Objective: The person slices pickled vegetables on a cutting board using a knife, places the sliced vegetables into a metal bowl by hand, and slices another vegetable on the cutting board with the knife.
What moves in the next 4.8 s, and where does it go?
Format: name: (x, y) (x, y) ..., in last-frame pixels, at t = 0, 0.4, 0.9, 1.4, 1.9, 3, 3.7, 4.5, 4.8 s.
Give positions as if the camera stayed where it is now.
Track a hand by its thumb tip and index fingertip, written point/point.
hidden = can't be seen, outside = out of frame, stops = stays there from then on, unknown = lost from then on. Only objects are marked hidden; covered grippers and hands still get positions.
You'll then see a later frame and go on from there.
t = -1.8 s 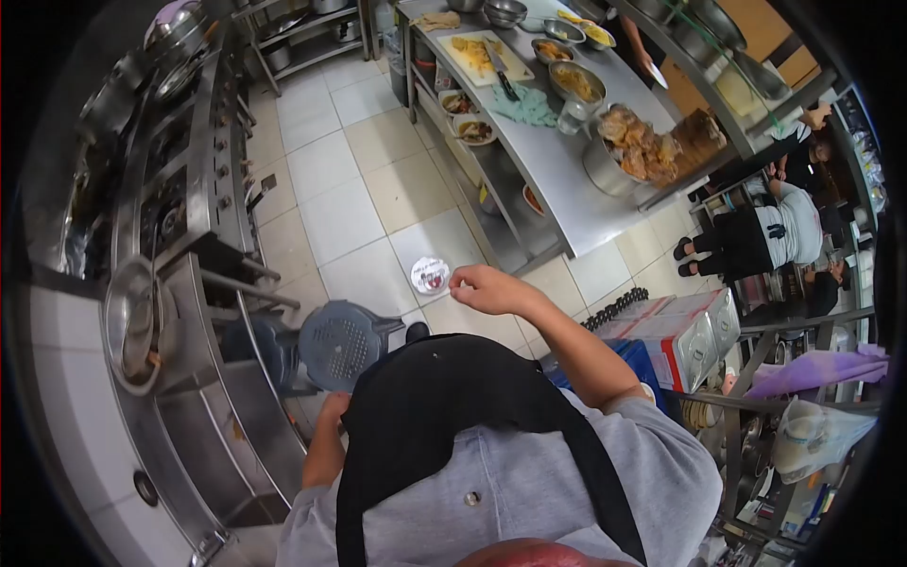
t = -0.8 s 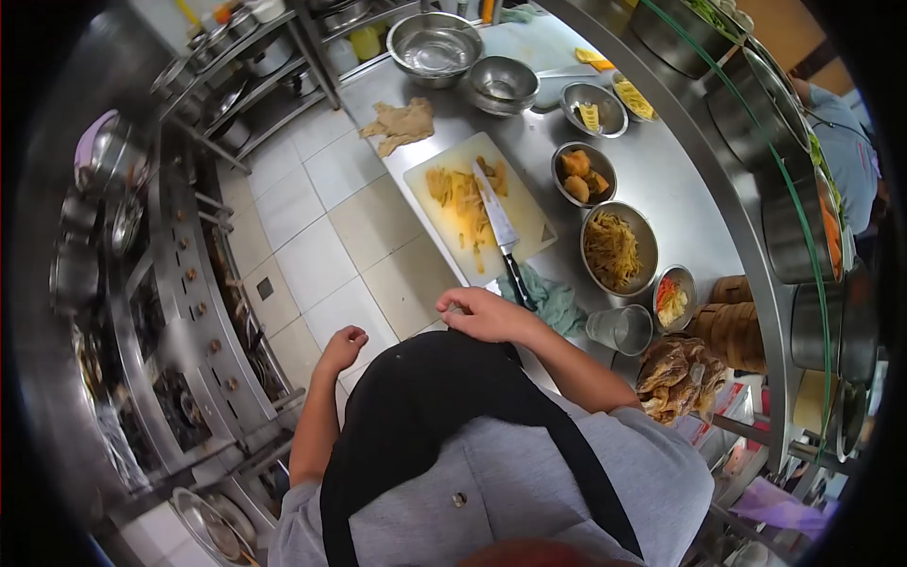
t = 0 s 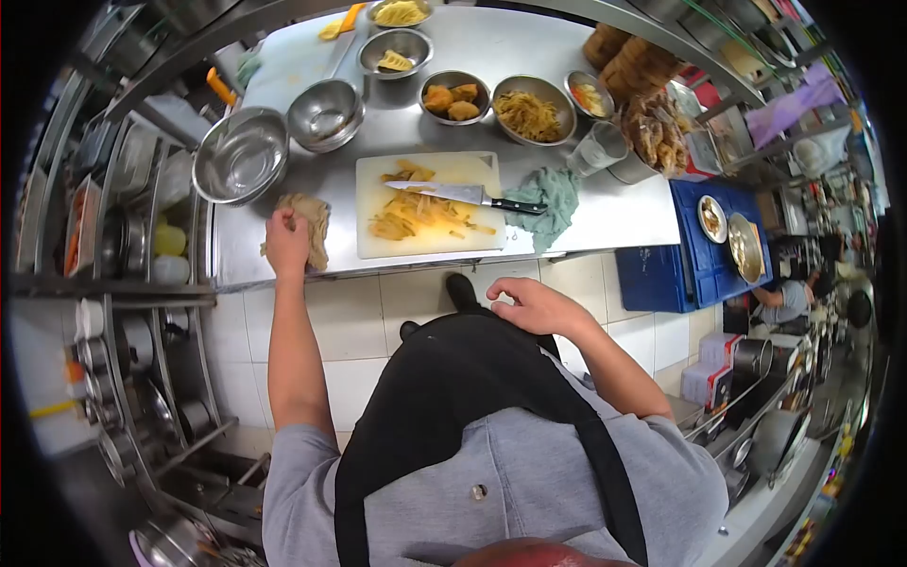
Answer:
black-handled chef's knife: (468, 194) (468, 194) (468, 194) (468, 194) (468, 194) (501, 229) (508, 236) (509, 241) (506, 243)
beige cloth: (303, 227) (306, 223) (306, 225) (306, 224) (310, 223) (355, 210) stops
left hand: (300, 217)/(290, 210) (303, 221)/(291, 216) (302, 222)/(291, 217) (303, 223)/(292, 218) (303, 227)/(292, 215) (417, 183)/(417, 173) (434, 193)/(434, 191) (449, 191)/(445, 187) (443, 195)/(442, 192)
right hand: (493, 306)/(489, 294) (550, 209)/(540, 187) (758, 434)/(797, 480) (762, 449)/(817, 496) (518, 179)/(514, 149) (515, 264)/(521, 271) (519, 266)/(524, 273) stops

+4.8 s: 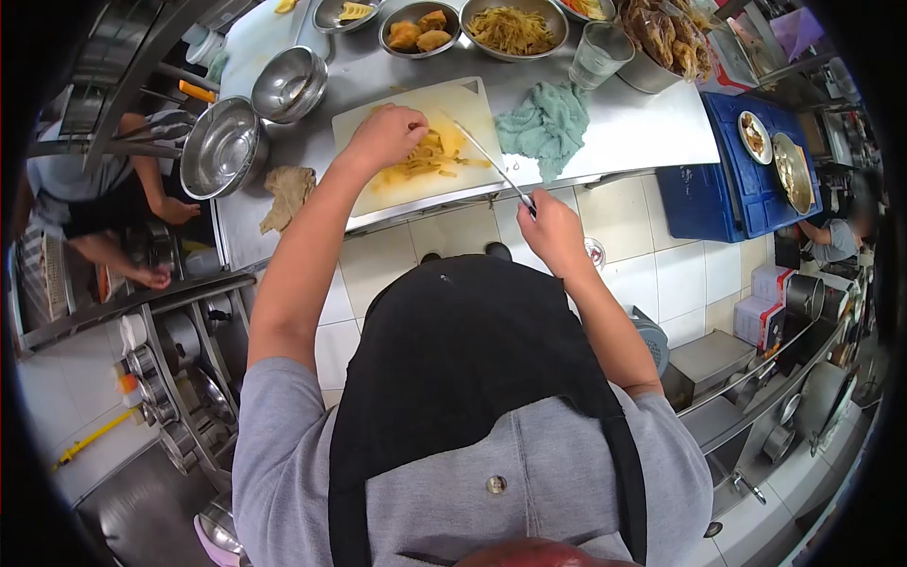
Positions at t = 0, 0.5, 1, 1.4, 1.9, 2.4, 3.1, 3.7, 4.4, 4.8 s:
black-handled chef's knife: (503, 176) (501, 171) (493, 174) (480, 199) (447, 213) (450, 210) (448, 208) (449, 210) (434, 171) (428, 184)
yellow pickled vegetable piece: hidden hidden hidden hidden (402, 118) (404, 118) (398, 115) (393, 101) (397, 169) (389, 167)
left hand: (419, 135)/(419, 131) (439, 155)/(453, 140) (392, 85)/(394, 80) (405, 91)/(401, 91) (390, 129)/(390, 121) (393, 128)/(392, 119) (401, 110)/(403, 103) (391, 103)/(386, 100) (391, 170)/(395, 160) (383, 182)/(384, 158)
right hand: (522, 207)/(535, 208) (521, 201)/(532, 196) (515, 208)/(526, 205) (509, 232)/(520, 233) (476, 234)/(484, 233) (478, 234)/(487, 235) (474, 233)/(483, 236) (475, 234)/(486, 233) (471, 196)/(483, 197) (471, 208)/(477, 202)

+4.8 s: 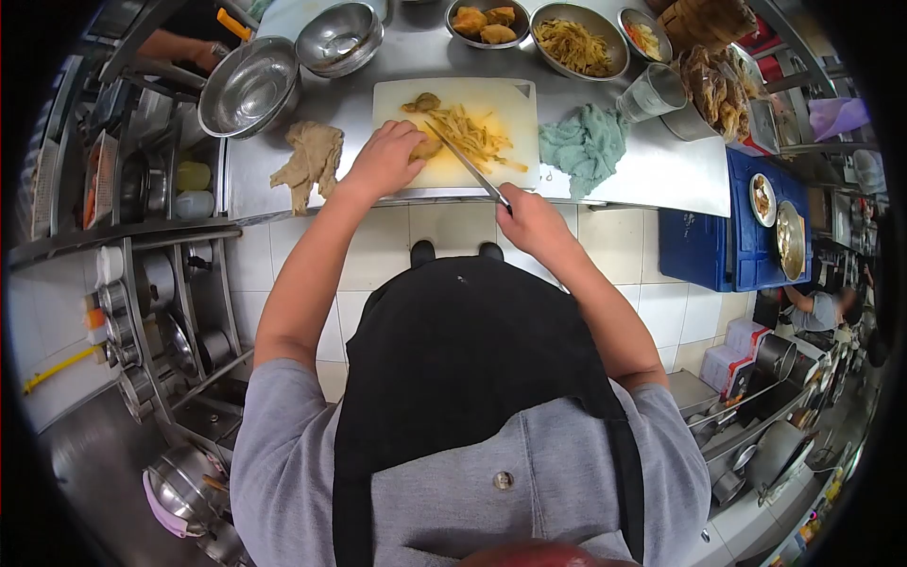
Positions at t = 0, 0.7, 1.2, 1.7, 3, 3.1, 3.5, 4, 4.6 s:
left hand: (417, 161)/(424, 137) (403, 152)/(410, 133) (415, 148)/(419, 139) (424, 161)/(424, 140) (415, 154)/(427, 142) (413, 154)/(423, 140) (392, 129)/(395, 118) (405, 131)/(404, 120) (409, 147)/(415, 133)

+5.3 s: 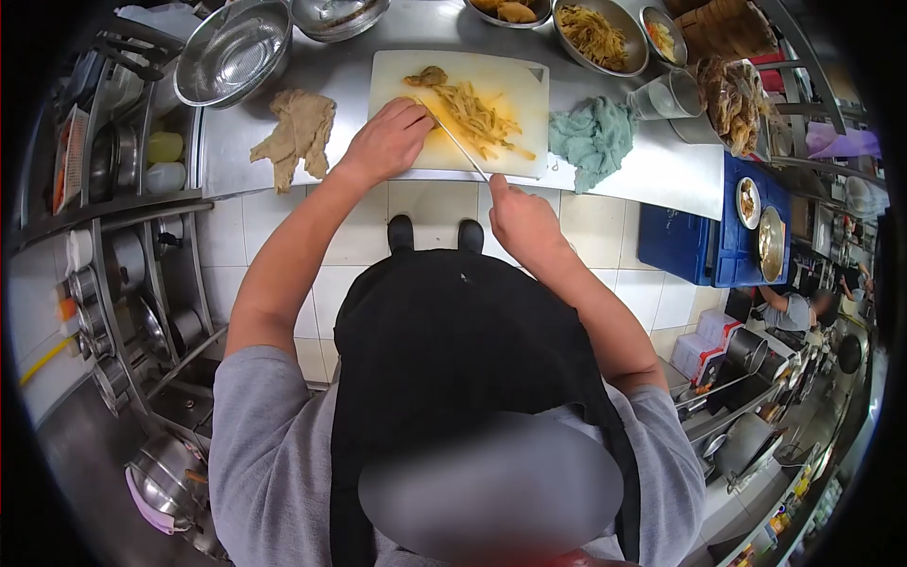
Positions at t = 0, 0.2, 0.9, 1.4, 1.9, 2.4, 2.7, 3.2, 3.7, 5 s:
black-handled chef's knife: (466, 153) (461, 150) (454, 147) (463, 163) (472, 170) (458, 159) (463, 162) (469, 174) (447, 143) (474, 170)
right hand: (503, 209)/(503, 195) (495, 199)/(493, 185) (490, 200)/(488, 185) (497, 214)/(496, 197) (501, 223)/(503, 210) (488, 206)/(487, 190) (496, 217)/(496, 197) (501, 220)/(500, 206) (479, 189)/(479, 176) (506, 219)/(507, 205)

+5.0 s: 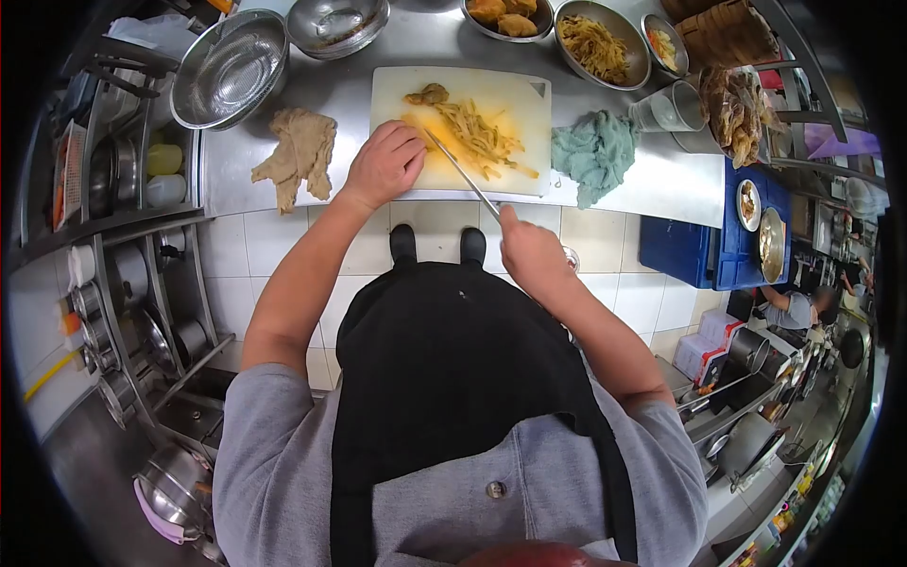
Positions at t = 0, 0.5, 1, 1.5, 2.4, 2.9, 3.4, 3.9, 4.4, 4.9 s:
black-handled chef's knife: (478, 190) (456, 172) (455, 167) (486, 201) (478, 190) (470, 190) (442, 163) (466, 185) (475, 195) (450, 176)
right hand: (510, 239)/(511, 225) (497, 222)/(492, 205) (492, 209)/(489, 194) (526, 249)/(521, 229) (520, 241)/(518, 223) (509, 233)/(506, 217) (488, 209)/(482, 194) (513, 233)/(508, 215) (521, 244)/(514, 221) (495, 219)/(491, 202)

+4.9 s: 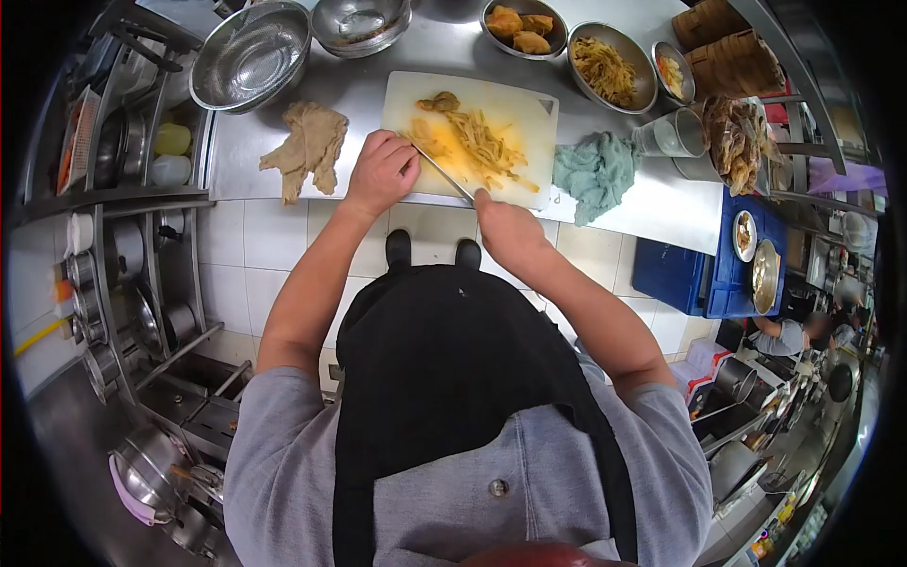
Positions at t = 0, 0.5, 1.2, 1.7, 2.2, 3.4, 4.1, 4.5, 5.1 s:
black-handled chef's knife: (453, 183) (502, 189) (539, 194) (548, 174) (556, 157) (562, 157) (564, 162) stops
bunch of yellow pickled vegetable strips: (485, 147) (485, 147) (494, 153) (494, 153) (486, 151) (478, 148) (467, 111) (618, 41) (612, 69)
left hand: (413, 157)/(415, 153) (431, 157)/(435, 144) (479, 154)/(463, 115) (490, 143)/(490, 131) (530, 171)/(518, 137) (510, 153)/(504, 136) (494, 101)/(476, 109) (646, 37)/(618, 37) (620, 63)/(618, 58)
right hand: (494, 229)/(491, 211) (539, 234)/(538, 219) (554, 242)/(557, 228) (554, 215)/(555, 200) (569, 198)/(562, 183) (571, 201)/(564, 186) stops

